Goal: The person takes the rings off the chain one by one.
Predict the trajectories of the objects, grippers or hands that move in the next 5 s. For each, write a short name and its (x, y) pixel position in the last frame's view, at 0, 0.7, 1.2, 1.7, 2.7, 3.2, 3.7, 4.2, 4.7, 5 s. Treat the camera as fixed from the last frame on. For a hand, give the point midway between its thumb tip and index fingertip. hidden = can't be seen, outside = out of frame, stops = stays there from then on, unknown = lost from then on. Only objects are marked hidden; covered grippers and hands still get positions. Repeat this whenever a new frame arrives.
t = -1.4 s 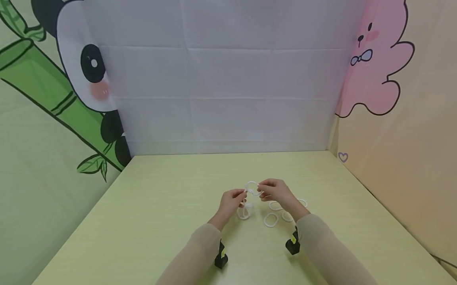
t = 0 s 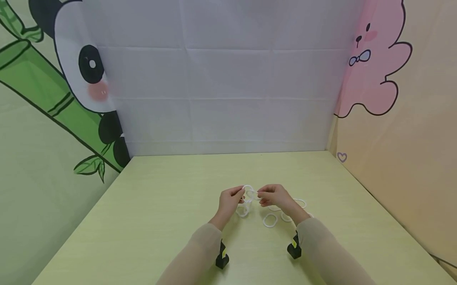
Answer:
white plastic ring: (252, 196) (249, 198) (251, 199) (253, 199) (254, 198) (256, 201) (257, 203) (260, 205) stops
right hand: (251, 193) (248, 195) (248, 195) (249, 194) (253, 195) (254, 198) (255, 201) (257, 202) (258, 205) (259, 206)

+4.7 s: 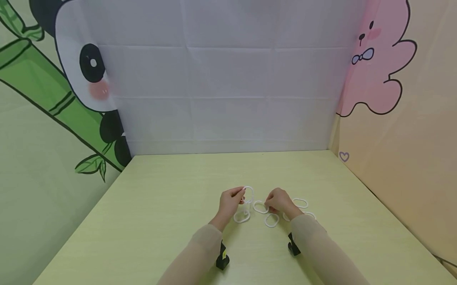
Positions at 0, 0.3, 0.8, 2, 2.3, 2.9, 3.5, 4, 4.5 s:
right hand: (259, 205) (260, 206) (258, 204) (249, 187) (247, 187) (245, 189) (242, 191) (244, 189) (247, 186)

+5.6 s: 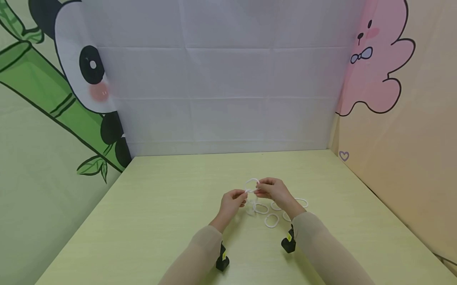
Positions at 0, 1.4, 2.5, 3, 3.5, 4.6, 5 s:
white plastic ring: (252, 185) (253, 187) (253, 188) (257, 188) (262, 188) (266, 192) (266, 195)
right hand: (250, 184) (252, 188) (252, 189) (256, 188) (260, 188) (264, 193) (265, 194)

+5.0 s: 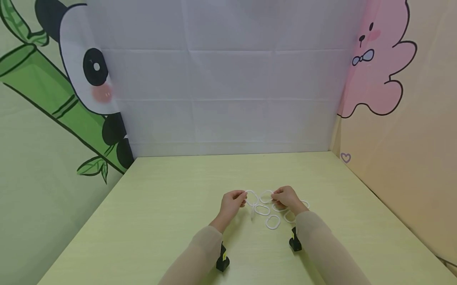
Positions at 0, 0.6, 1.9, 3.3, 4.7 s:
right hand: (265, 196) (265, 196) (266, 198) (258, 194) (249, 194)

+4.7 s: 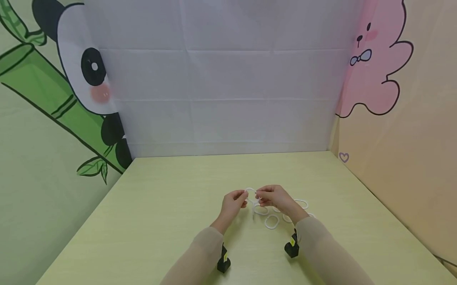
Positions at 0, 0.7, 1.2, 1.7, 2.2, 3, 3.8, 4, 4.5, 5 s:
white plastic ring: (251, 194) (251, 189) (253, 188) (255, 190) (257, 193) (260, 202) stops

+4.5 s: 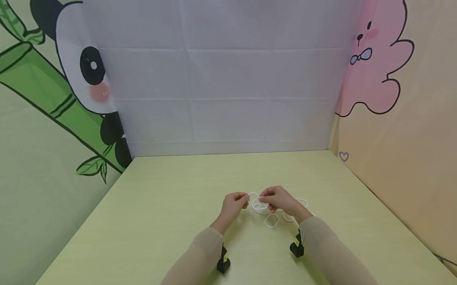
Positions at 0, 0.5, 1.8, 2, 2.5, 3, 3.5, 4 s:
white plastic ring: (259, 203) (260, 204) (263, 215) (263, 218) (260, 224) (259, 228) stops
chain of white rings: (253, 199) (251, 199) (248, 204) (246, 205) (245, 207) stops
left hand: (243, 195) (241, 195) (236, 199) (235, 200) (233, 202) stops
right hand: (253, 199) (252, 198) (255, 209) (254, 212) (252, 218) (250, 221) stops

